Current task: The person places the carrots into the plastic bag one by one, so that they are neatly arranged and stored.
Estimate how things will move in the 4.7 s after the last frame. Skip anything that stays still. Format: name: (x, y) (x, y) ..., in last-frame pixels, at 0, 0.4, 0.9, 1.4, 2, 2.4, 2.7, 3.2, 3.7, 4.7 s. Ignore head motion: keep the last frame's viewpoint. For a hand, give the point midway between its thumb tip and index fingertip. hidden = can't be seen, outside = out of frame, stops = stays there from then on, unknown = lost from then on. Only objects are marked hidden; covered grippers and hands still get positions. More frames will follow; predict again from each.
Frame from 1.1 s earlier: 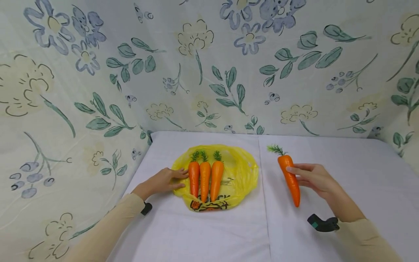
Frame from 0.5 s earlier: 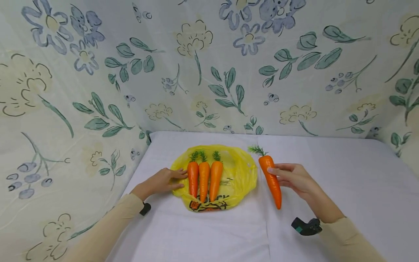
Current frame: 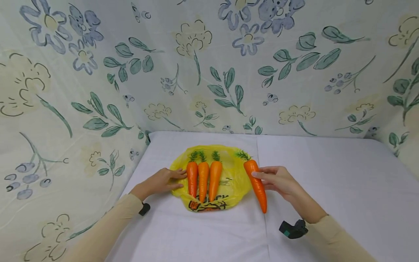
orange carrot with green leaves: (256, 183) (247, 184) (239, 184) (233, 182) (230, 179) (228, 179) (227, 178) (226, 176) (226, 175) hidden
right hand: (259, 173) (249, 174) (241, 175) (236, 173) (234, 172) (232, 172) (231, 171) stops

